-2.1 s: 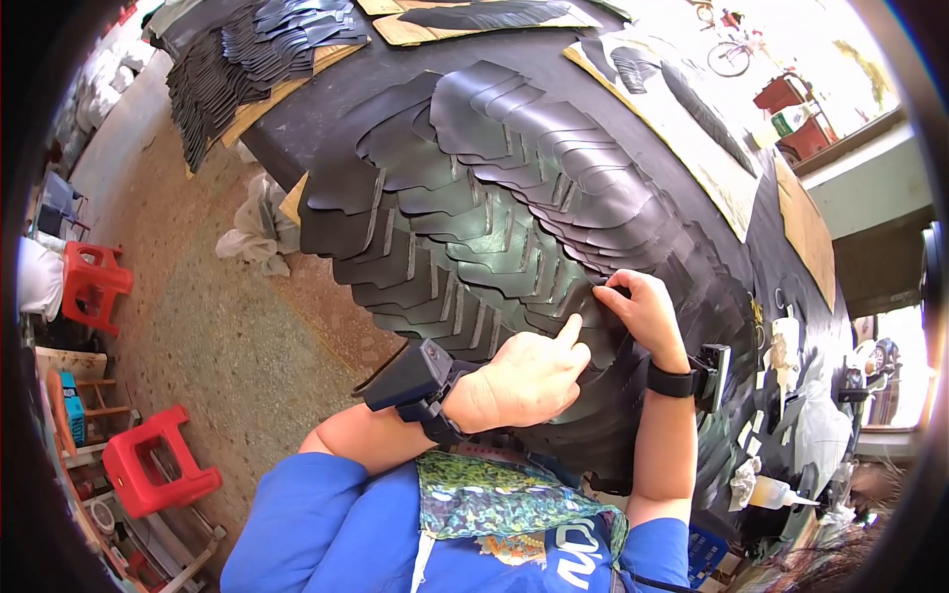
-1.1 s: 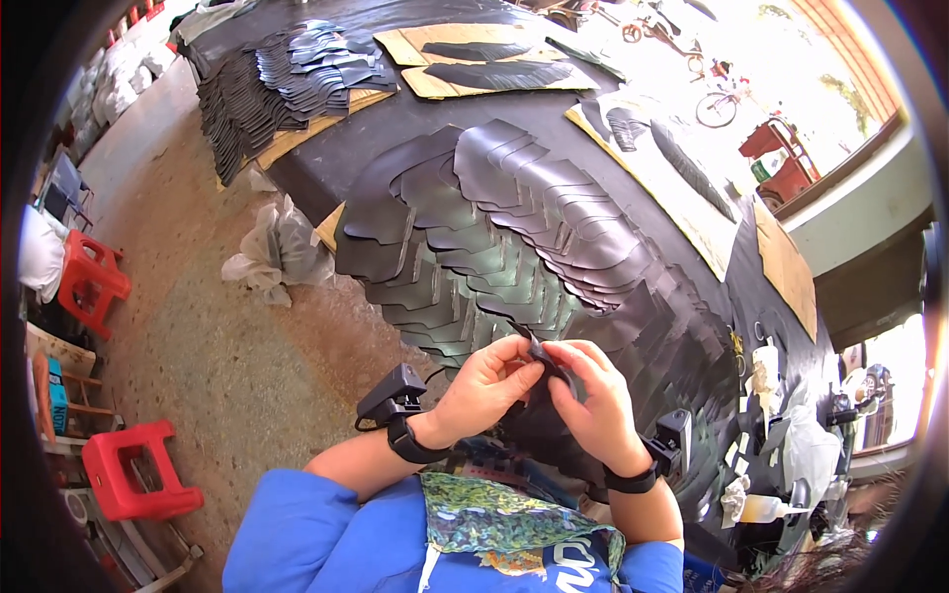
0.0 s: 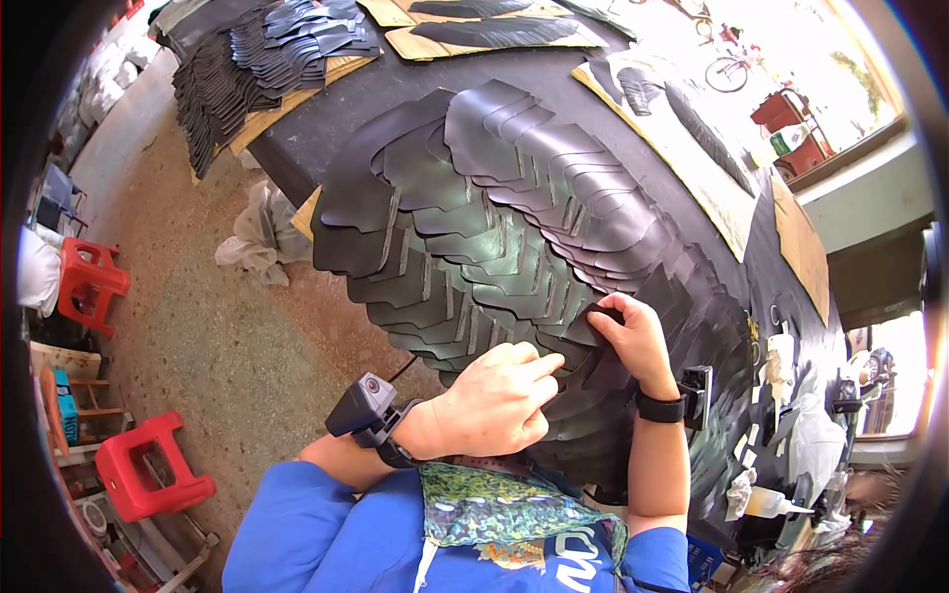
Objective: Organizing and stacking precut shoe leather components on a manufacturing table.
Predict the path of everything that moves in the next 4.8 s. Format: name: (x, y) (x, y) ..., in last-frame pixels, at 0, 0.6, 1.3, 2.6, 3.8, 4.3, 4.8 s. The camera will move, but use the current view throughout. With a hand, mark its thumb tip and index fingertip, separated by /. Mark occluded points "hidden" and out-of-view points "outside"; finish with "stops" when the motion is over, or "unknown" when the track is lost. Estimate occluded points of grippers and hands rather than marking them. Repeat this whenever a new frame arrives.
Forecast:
curved black leather piece: (601, 326) (593, 324) (601, 325) (593, 310) (586, 306) (587, 312) (610, 289)
left hand: (534, 412)/(541, 390) (549, 392)/(549, 371) (551, 391)/(556, 372) (533, 378)/(540, 363) (534, 373)/(545, 358) (538, 366)/(556, 347) (416, 343)/(424, 322)
right hand: (592, 317)/(598, 308) (589, 313)/(594, 307) (602, 299)/(626, 278) (589, 303)/(596, 286) (577, 297)/(586, 286) (597, 288)/(602, 259) (586, 326)/(577, 288)

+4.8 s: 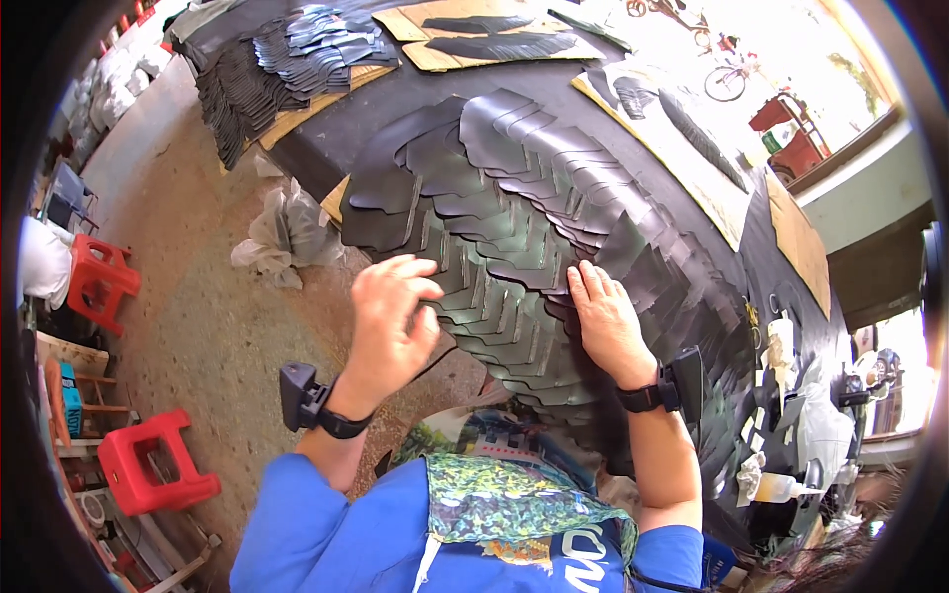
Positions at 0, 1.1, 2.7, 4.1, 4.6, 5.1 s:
curved dark grey leather piece: (602, 86) (602, 86) (602, 86) (613, 140) (620, 136) (626, 143)
left hand: (425, 314)/(432, 293) (321, 218)/(341, 207) (318, 218)/(338, 207) (320, 253)/(333, 250) (329, 256)/(340, 251) (324, 266)/(333, 262)
right hand: (587, 307)/(576, 270) (890, 352)/(897, 342) (730, 222)/(723, 214) (630, 170)/(640, 158) (638, 166)/(641, 159) (642, 167)/(642, 160)

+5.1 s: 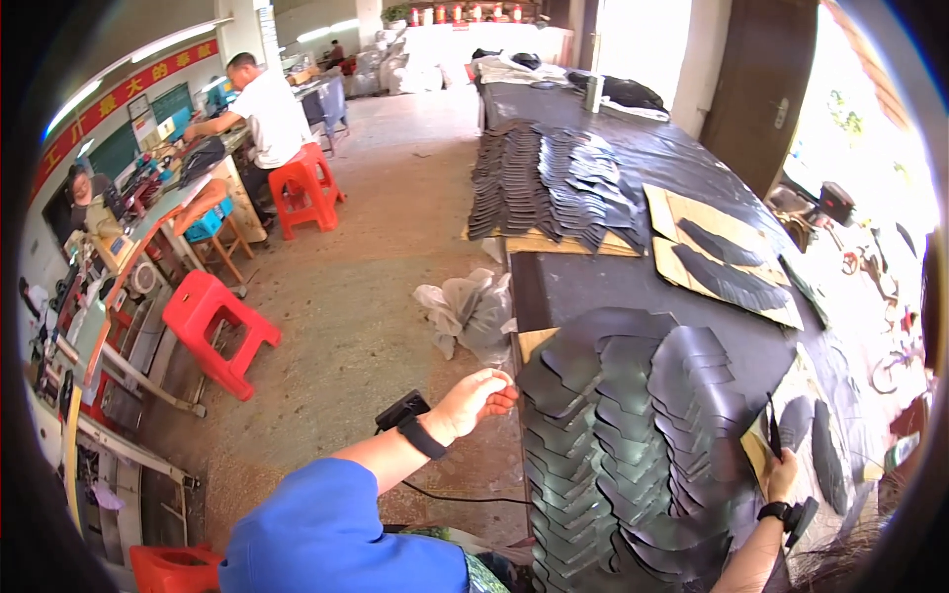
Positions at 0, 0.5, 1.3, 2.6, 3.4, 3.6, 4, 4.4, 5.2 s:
short stack of curved black leather pieces: (795, 423) (795, 423) (795, 423) (795, 423) (795, 423) (795, 423) (795, 423) (792, 424) (786, 445)
curved dark grey leather piece: (774, 430) (812, 478) (597, 588) (584, 576) outside outside outside stops
left hand: (496, 379)/(505, 382) (508, 390)/(514, 388) (534, 579)/(545, 573) (534, 586)/(547, 581) outside/(577, 588) outside/(579, 582) (550, 591)/(576, 579) (557, 582)/(576, 575) (557, 578)/(574, 573)
right hand: (773, 457)/(777, 450) (808, 481)/(811, 475) (608, 588)/(628, 579) (602, 583)/(617, 578) outside unknown

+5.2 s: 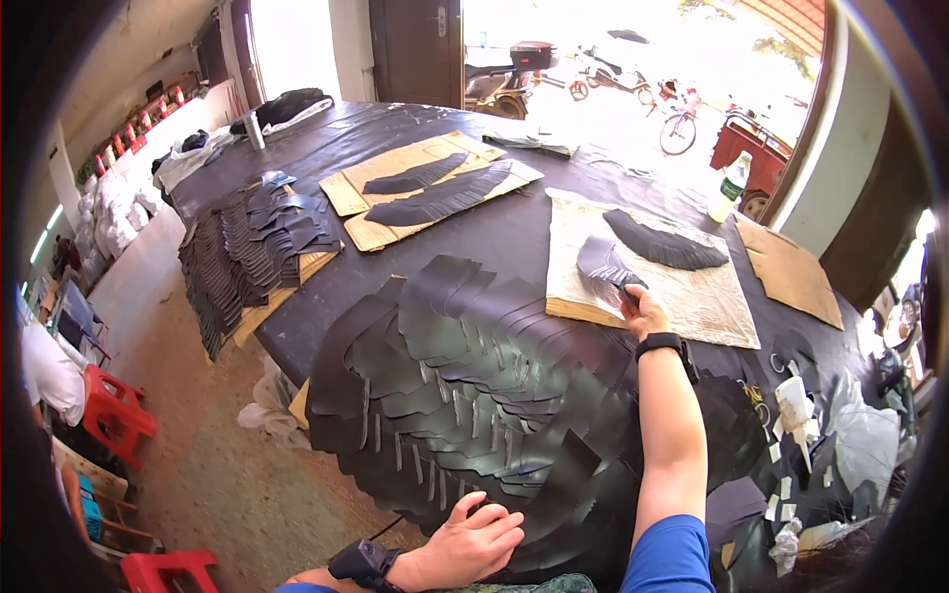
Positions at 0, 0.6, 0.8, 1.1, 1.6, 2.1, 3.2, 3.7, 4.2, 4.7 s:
short stack of curved black leather pieces: (605, 271) (680, 340) (701, 368) outside outside (369, 579) (417, 592) outside outside (480, 590)
left hand: (510, 549)/(515, 535) (517, 548)/(529, 526) (526, 545)/(524, 505) (551, 584)/(539, 479) outside/(499, 543) (444, 566)/(416, 513) outside/(448, 576) (472, 589)/(485, 577) (479, 578)/(492, 566) (480, 581)/(493, 567)
right hand: (625, 285)/(630, 285) (712, 341)/(708, 325) (734, 373)/(728, 334) (693, 532)/(651, 467) (594, 489)/(590, 461) (468, 574)/(457, 546) (537, 496)/(533, 484) (524, 507)/(532, 492) (520, 507)/(527, 492) (513, 496)/(525, 488)

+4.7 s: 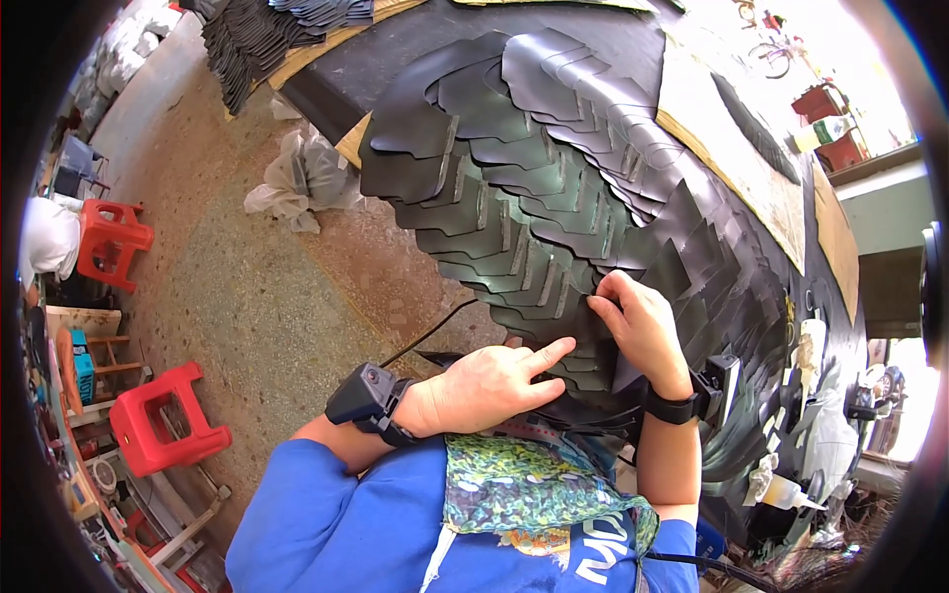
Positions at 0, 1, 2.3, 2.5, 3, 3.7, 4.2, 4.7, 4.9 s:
short stack of curved black leather pieces: (571, 412) (517, 324) (554, 411) (564, 398) (567, 394) (577, 386) (561, 383) stops
curved black leather piece: (601, 319) (633, 290) hidden hidden hidden hidden hidden hidden hidden
curved black leather piece: hidden hidden (585, 301) (582, 301) (575, 298) (591, 302) (612, 275) (622, 253) (625, 261)
left hand: (530, 402)/(550, 385) (528, 381)/(546, 337) (523, 396)/(550, 374) (532, 379)/(546, 363) (526, 381)/(545, 363) (534, 369)/(535, 356) (520, 373)/(536, 359) (514, 375)/(535, 360) (509, 379)/(533, 363)
right hand: (592, 301)/(606, 295) (606, 386)/(617, 359) (584, 299)/(595, 283) (582, 298)/(594, 282) (577, 280)/(591, 274) (585, 275)/(608, 272) (639, 255)/(643, 239) (622, 262)/(627, 256) (634, 269)/(635, 263)

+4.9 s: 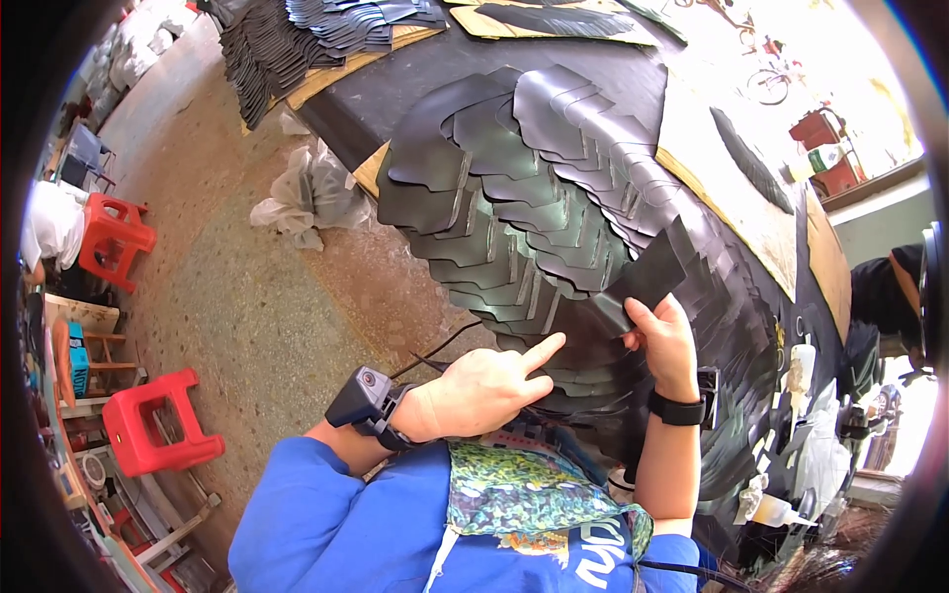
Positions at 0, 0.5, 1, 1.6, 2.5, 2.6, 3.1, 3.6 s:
short stack of curved black leather pieces: (564, 406) (567, 412) (568, 409) (571, 403) (388, 270) (378, 243) (341, 194) (353, 241)
curved black leather piece: (623, 296) (616, 305) (613, 305) (612, 308) (637, 323) (637, 323) hidden hidden
left hand: (511, 402)/(533, 387) (517, 408)/(541, 391) (517, 405)/(540, 389) (513, 418)/(526, 400) (344, 258)/(346, 192) (339, 234)/(347, 171) (314, 160)/(335, 146) (313, 209)/(330, 189)
right hand: (630, 301)/(631, 295) (627, 318)/(648, 289) (645, 305)/(681, 270) (595, 319)/(613, 294) unknown

